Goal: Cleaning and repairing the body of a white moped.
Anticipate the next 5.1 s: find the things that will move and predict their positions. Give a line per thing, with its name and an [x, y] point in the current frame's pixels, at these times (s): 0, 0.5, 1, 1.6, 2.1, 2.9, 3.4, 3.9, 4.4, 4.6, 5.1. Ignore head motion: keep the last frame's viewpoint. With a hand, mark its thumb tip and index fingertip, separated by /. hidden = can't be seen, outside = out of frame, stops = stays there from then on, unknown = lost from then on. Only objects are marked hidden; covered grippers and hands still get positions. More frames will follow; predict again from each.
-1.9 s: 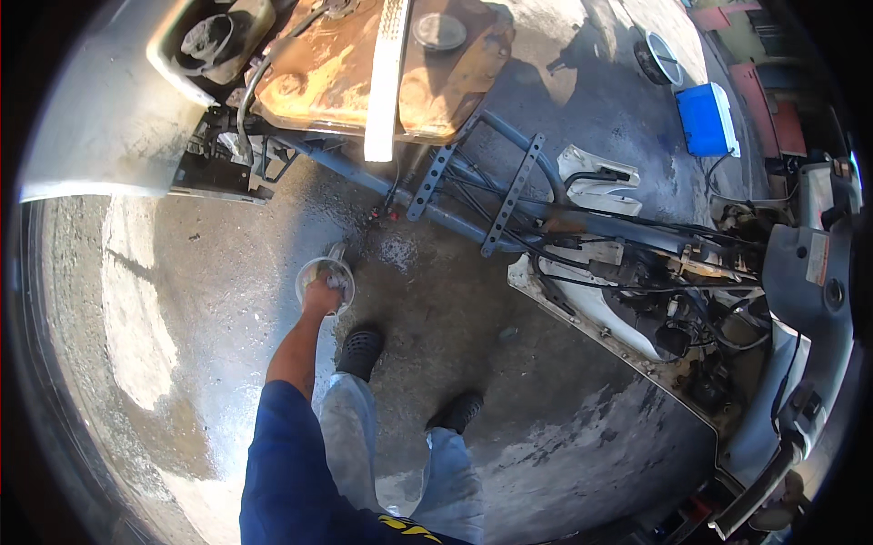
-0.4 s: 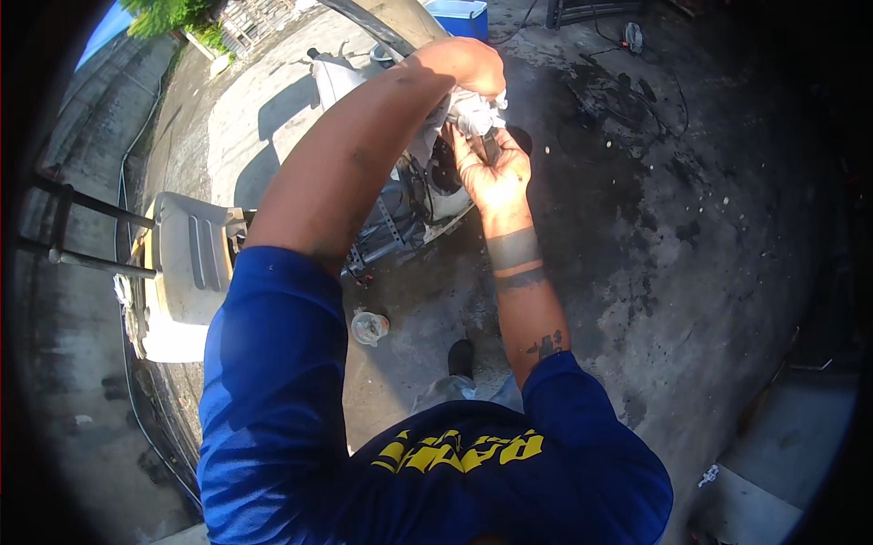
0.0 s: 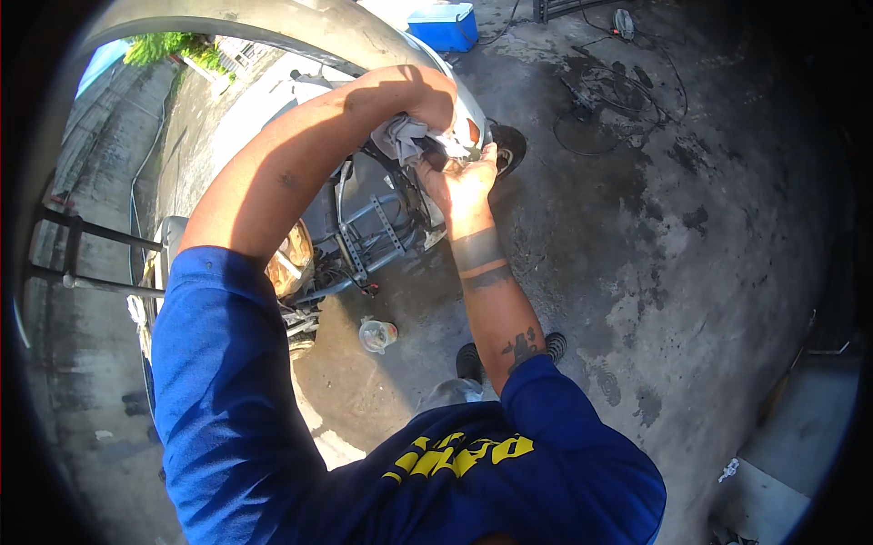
white cloth rag: [406, 138] [416, 134] [419, 103] [434, 99] [445, 99] [434, 113] [431, 163] [410, 112] [399, 213] [382, 269] [330, 363]
left hand: [440, 134]/[437, 122] [421, 117]/[413, 112] [396, 118]/[409, 106] [416, 120]/[417, 105] [403, 124]/[425, 99] [439, 119]/[426, 100] [431, 164]/[426, 153] [409, 114]/[406, 103] [400, 217]/[404, 208] [386, 277]/[389, 266] [338, 360]/[330, 348]
right hand: [494, 131]/[445, 115] [458, 115]/[430, 109] [421, 103]/[413, 88] [414, 118]/[419, 90] [408, 129]/[424, 89] [410, 75]/[409, 93] [426, 129]/[443, 104] [420, 136]/[434, 110] [421, 136]/[444, 111] [436, 137]/[463, 121] [449, 189]/[455, 177]

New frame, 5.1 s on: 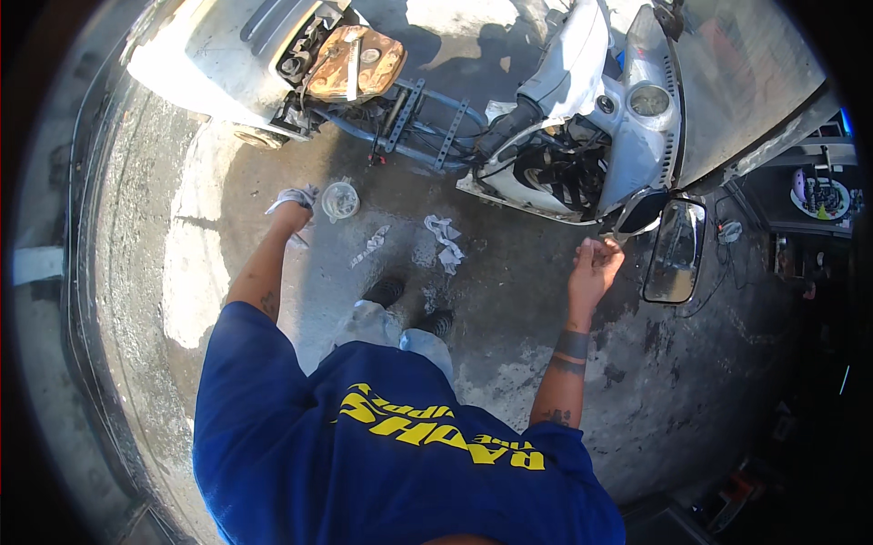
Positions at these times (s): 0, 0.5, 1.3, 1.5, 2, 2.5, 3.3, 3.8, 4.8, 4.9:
white cloth rag: [293, 200] [325, 200] [347, 202] [347, 202] [347, 202] [347, 202] [347, 202] [347, 202] [321, 183] [322, 178]
long white cloth strip: [445, 243] [445, 243] [455, 250] [458, 252] [453, 250] [457, 252] [374, 276] [312, 272] stops
left hand: [308, 213]/[310, 193] [334, 203]/[332, 201] [370, 251]/[368, 248] [374, 248]/[375, 234] [348, 257]/[345, 253] [308, 227]/[304, 225] [319, 219]/[319, 220] [312, 225]/[313, 220] [324, 184]/[325, 179] [324, 178]/[325, 172]
right hand: [588, 243]/[599, 240] [470, 258]/[483, 251] [455, 262]/[472, 250] [457, 259]/[469, 251] [441, 251]/[449, 245] [444, 245]/[459, 228] [357, 247]/[360, 247] [337, 254]/[344, 250] [423, 227]/[426, 224] [429, 225]/[433, 222]

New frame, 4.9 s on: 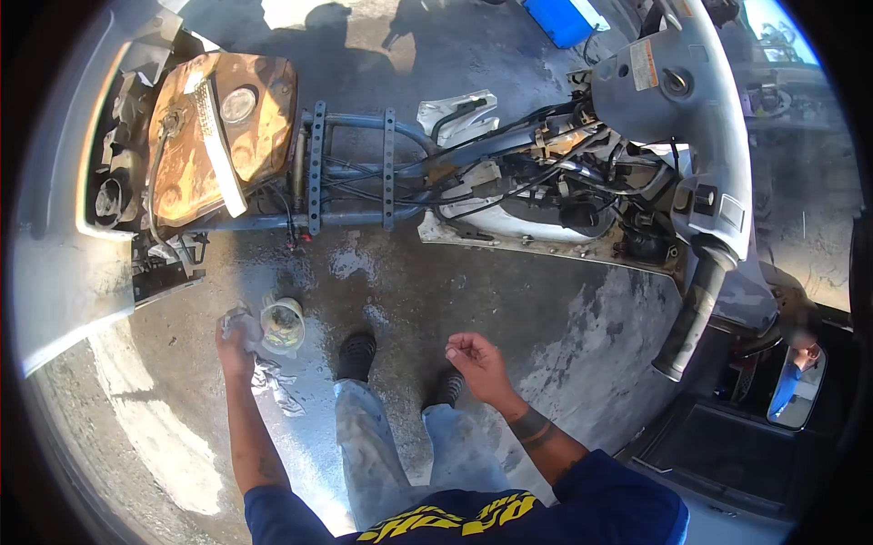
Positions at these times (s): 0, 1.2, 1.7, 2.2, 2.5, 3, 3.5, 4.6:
white cloth rag: [241, 327] [572, 101] [528, 98] [554, 122] [525, 160] [495, 165] [491, 144] hidden
left hand: [244, 326]/[239, 312] [559, 114]/[557, 109] [532, 114]/[539, 101] [550, 129]/[562, 118] [557, 140]/[572, 130] [497, 154]/[510, 149] [488, 150]/[501, 141] [325, 266]/[323, 255]

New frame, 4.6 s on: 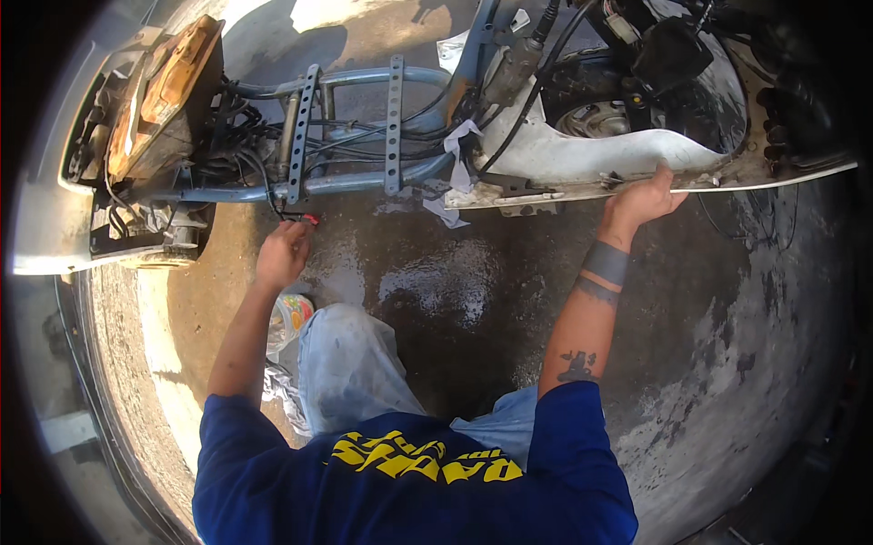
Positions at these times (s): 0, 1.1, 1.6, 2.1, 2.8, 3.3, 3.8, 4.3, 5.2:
left hand: [313, 243]/[313, 229] [452, 209]/[454, 204] [475, 155]/[455, 145] [320, 174]/[329, 161] [305, 324]/[306, 309] [302, 304]/[304, 296] [296, 316]/[289, 303] [299, 325]/[300, 316] [300, 333]/[298, 329]
right hand: [671, 167]/[691, 169] [680, 182]/[682, 175] [678, 181]/[687, 174] [675, 171]/[679, 167] [666, 165]/[678, 161] [674, 179]/[686, 177] [663, 165]/[672, 161] [611, 163]/[663, 180] [443, 160]/[439, 170]

